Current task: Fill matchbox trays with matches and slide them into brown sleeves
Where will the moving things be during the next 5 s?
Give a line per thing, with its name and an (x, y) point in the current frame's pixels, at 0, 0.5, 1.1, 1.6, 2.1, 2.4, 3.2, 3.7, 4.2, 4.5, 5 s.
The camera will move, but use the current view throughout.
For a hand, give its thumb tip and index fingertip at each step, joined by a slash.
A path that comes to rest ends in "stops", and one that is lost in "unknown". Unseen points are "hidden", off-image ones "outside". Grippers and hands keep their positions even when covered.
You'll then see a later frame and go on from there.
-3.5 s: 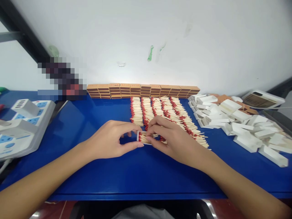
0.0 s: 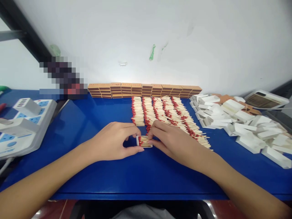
white matchbox tray: (145, 141) (145, 142) (143, 142) (143, 141) (138, 138) (138, 139) (145, 143) stops
left hand: (142, 148)/(138, 141) (143, 148)/(139, 142) (140, 148)/(136, 141) (140, 147)/(136, 140) (135, 142)/(131, 136) (135, 143)/(131, 138) (142, 148)/(138, 141) stops
right hand: (150, 140)/(151, 142) (149, 142)/(149, 143) (152, 139)/(152, 143) (151, 140)/(148, 145) (156, 134)/(157, 138) (155, 135)/(158, 139) (150, 139)/(151, 142) (151, 139)/(150, 142) (150, 141)/(149, 143) (148, 140)/(147, 144) (149, 138)/(149, 142)

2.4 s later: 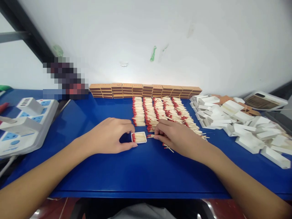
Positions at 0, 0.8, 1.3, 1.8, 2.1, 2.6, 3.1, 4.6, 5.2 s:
white matchbox tray: (139, 138) (146, 142) (145, 142) (146, 142) (146, 142) (146, 142) (145, 140) stops
left hand: (136, 142)/(132, 137) (143, 147)/(139, 140) (142, 147)/(138, 140) (143, 147)/(139, 141) (142, 148)/(139, 140) (143, 148)/(139, 140) (142, 145)/(138, 138) stops
right hand: (155, 135)/(159, 138) (151, 139)/(152, 141) (152, 139)/(151, 141) (151, 140)/(150, 142) (149, 140)/(148, 143) (150, 137)/(150, 141) (158, 129)/(156, 132) (157, 132)/(157, 136) (157, 134)/(157, 137)

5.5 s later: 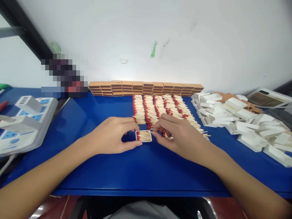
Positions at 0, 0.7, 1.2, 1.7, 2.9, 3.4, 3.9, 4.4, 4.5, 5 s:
white matchbox tray: (144, 136) (144, 136) (145, 140) (146, 140) (146, 137) (142, 128) (144, 126) (143, 120) (143, 121) (132, 108)
left hand: (140, 142)/(137, 135) (140, 141)/(137, 134) (145, 145)/(139, 140) (145, 145)/(140, 140) (146, 144)/(141, 136) (141, 135)/(139, 126) (140, 132)/(139, 122) (139, 126)/(138, 117) (138, 125)/(138, 117) (131, 113)/(128, 107)
right hand: (157, 132)/(156, 135) (162, 134)/(162, 138) (149, 138)/(150, 141) (149, 139)/(150, 141) (149, 138)/(152, 140) (161, 127)/(163, 130) (156, 129)/(156, 130) (168, 112)/(170, 117) (170, 111)/(171, 116) (211, 77)/(209, 84)

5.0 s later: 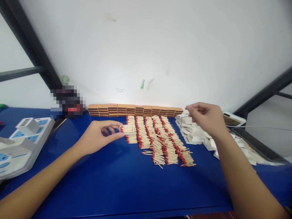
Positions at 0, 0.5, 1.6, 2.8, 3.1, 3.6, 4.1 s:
white matchbox tray: (127, 130) (129, 132) (135, 136) (139, 150) (139, 159) hidden hidden
brown matchbox sleeve: (179, 109) (178, 108) (148, 135) (149, 145) (142, 156) (112, 129) (104, 132)
left hand: (125, 134)/(123, 128) (127, 136)/(125, 128) (132, 142)/(131, 132) (140, 161)/(140, 138) (142, 174)/(142, 139) (108, 135)/(105, 131) (113, 135)/(112, 131)
right hand: (185, 106)/(185, 111) (178, 105)/(182, 105) (148, 133)/(144, 131) (147, 135)/(141, 138) (141, 149)/(131, 151) (150, 137)/(142, 131) (147, 142)/(145, 153)

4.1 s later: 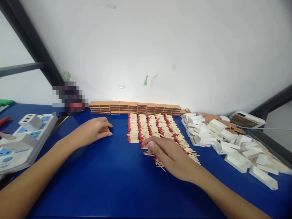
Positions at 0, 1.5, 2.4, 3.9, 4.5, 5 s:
brown matchbox sleeve: (104, 130) (97, 133) stops
white matchbox tray: hidden hidden (201, 117) (134, 159) (134, 157) (134, 157)
left hand: (113, 133)/(113, 128) (112, 133)/(112, 130) (112, 133)/(113, 130) (132, 164)/(129, 156) (131, 162)/(128, 154) (131, 161)/(128, 154)
right hand: (148, 142)/(146, 154) (186, 110)/(187, 111) (198, 117)/(204, 119) (148, 145)/(150, 146) (149, 153)/(153, 157) (148, 152)/(151, 156)

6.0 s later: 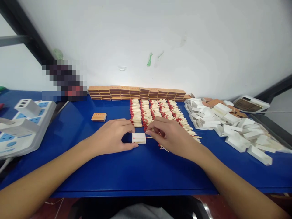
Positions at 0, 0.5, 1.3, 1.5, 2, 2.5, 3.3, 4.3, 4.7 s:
right hand: (148, 132)/(148, 135) (148, 130)/(149, 132) (155, 131)/(156, 134) (157, 131)/(157, 134) (153, 132)/(154, 135) (146, 140)/(148, 141) (155, 133)/(152, 134) (146, 136)/(145, 140) (143, 134)/(142, 136)

